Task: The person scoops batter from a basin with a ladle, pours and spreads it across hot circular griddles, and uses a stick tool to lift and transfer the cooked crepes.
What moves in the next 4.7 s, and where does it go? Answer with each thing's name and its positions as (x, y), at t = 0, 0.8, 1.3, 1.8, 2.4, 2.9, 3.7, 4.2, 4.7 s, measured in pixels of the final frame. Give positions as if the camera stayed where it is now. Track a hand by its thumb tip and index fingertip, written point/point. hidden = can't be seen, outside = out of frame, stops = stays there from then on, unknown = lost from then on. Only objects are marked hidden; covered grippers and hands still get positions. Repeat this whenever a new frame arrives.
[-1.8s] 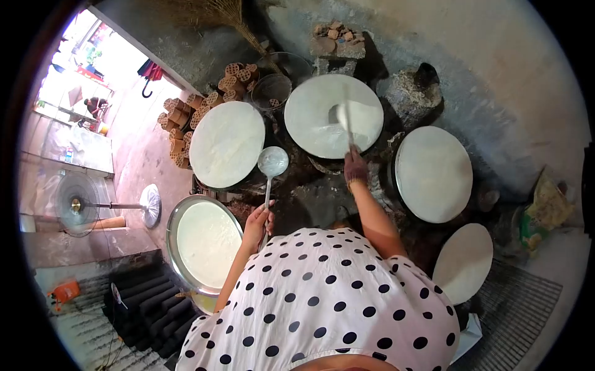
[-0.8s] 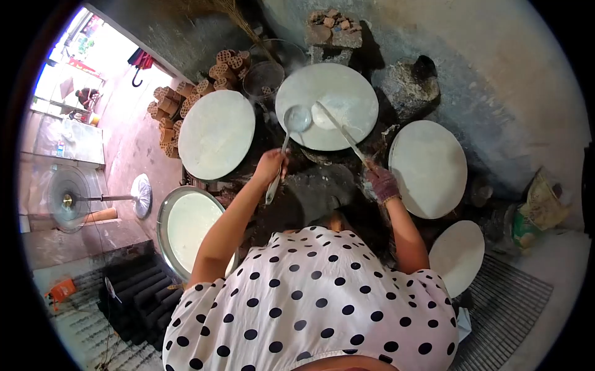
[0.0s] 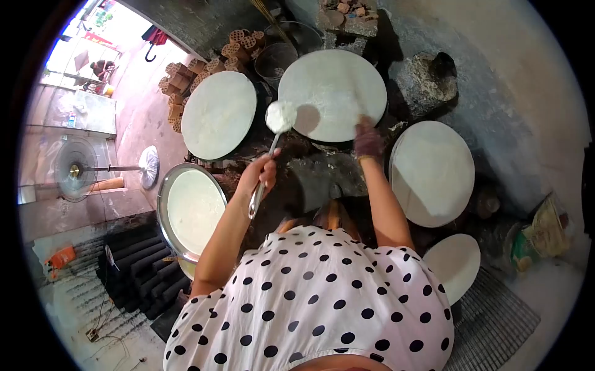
metal ladle: (277, 135) (371, 252) (377, 295) (399, 328) (403, 338) (412, 341) (399, 339) (404, 341) (407, 356)
long flat spreading stick: (359, 107) (385, 257) (401, 298) (422, 359) (424, 366) (436, 348) (438, 349) outside outside
thin round white crepe: hidden (391, 350) (391, 350) (391, 350) (391, 350) (391, 350) (393, 352) outside outside
left hand: (267, 154)/(278, 152) (337, 257)/(347, 255) (357, 292)/(362, 294) (381, 335)/(384, 330) (387, 344)/(389, 338) (386, 351)/(392, 345) (382, 347)/(385, 342) (388, 346)/(391, 341) (394, 358)/(397, 351)
right hand: (352, 130)/(356, 126) (356, 293)/(365, 289) (363, 313)/(367, 313) (399, 362)/(400, 362) outside (413, 357)/(412, 356) (411, 365)/(413, 363) outside outside

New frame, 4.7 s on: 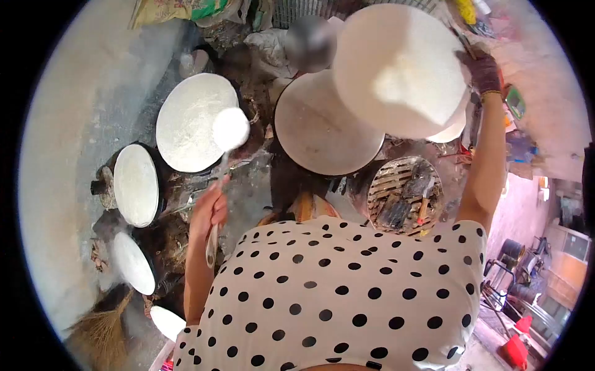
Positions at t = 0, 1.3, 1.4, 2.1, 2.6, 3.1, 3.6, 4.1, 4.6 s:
metal ladle: (226, 155) (340, 101) (352, 111) (339, 82) (249, 131) (217, 155) (231, 163) (233, 175) (235, 183)
long flat spreading stick: (462, 42) (417, 150) (407, 160) (367, 143) (350, 119) (339, 109) (331, 107) (337, 114) (349, 109)
thin round white crepe: (402, 70) (430, 98) stops
left hand: (214, 190)/(221, 179) (312, 124)/(322, 122) (334, 124)/(340, 125) (318, 102)/(323, 91) (237, 161)/(245, 154) (210, 188)/(220, 180) (224, 195)/(235, 188) (232, 208)/(240, 199) (237, 215)/(244, 206)
right hand: (459, 54)/(463, 49) (405, 199)/(412, 190) (396, 216)/(406, 206) (354, 177)/(363, 173) (334, 155)/(344, 150) (340, 144)/(345, 139) (348, 146)/(353, 136) (361, 145)/(363, 134) (360, 141)/(362, 131)

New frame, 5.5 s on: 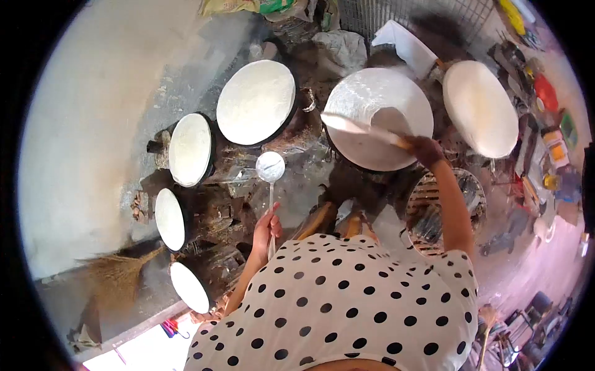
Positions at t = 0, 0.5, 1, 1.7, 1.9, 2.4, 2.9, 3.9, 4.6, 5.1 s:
metal ladle: (271, 184) (266, 193) (254, 205) (250, 195) (260, 192) (285, 181) (285, 180) (304, 173) (326, 149) (277, 201)
long flat spreading stick: (367, 131) (400, 150) (369, 153) (390, 155) (359, 153) (377, 161) (414, 160) (404, 135) (393, 169) (376, 153)
left hand: (269, 211)/(277, 204) (264, 219)/(272, 213) (251, 228)/(260, 223) (245, 220)/(254, 214) (252, 217)/(261, 211) (274, 209)/(284, 203) (277, 209)/(287, 203) (293, 191)/(302, 191) (321, 166)/(330, 167) (265, 216)/(275, 214)
right hand: (411, 147)/(408, 135) (422, 186)/(422, 172) (356, 188)/(359, 189) (369, 189)/(367, 196) (362, 193)/(366, 198) (387, 197)/(387, 200) (399, 183)/(408, 175) (403, 176)/(408, 167) (381, 199)/(386, 189) (363, 200)/(372, 193)

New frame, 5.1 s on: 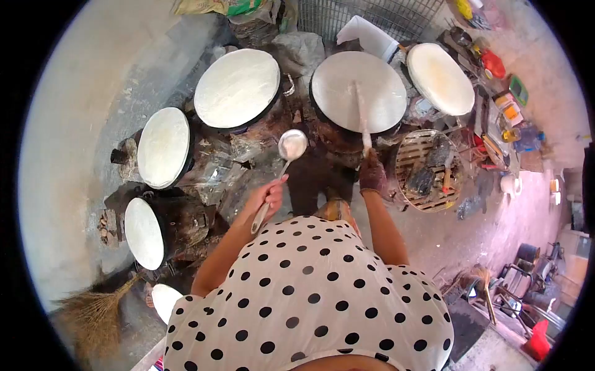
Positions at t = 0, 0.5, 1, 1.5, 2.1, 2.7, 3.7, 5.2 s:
metal ladle: (287, 162) (246, 163) (229, 164) (217, 193) (173, 240) (166, 245) (246, 158) (282, 337)
long flat spreading stick: (363, 119) (301, 126) (288, 133) (342, 152) (151, 195) (133, 196) (479, 101) (256, 327)
thin round white crepe: (164, 147) (164, 147) (164, 147) (164, 147) (164, 147) (154, 146) (448, 57) hidden
left hand: (275, 181)/(286, 178) (241, 197)/(250, 189) (234, 192)/(241, 184) (224, 217)/(230, 208) (187, 256)/(188, 247) (179, 256)/(179, 248) (249, 182)/(255, 174) (292, 336)/(292, 332)
right hand: (358, 164)/(363, 158) (331, 152)/(331, 144) (308, 132)/(310, 126) (328, 159)/(333, 155) (173, 184)/(168, 172) (140, 171)/(141, 168) (467, 84)/(462, 88) (264, 313)/(259, 312)

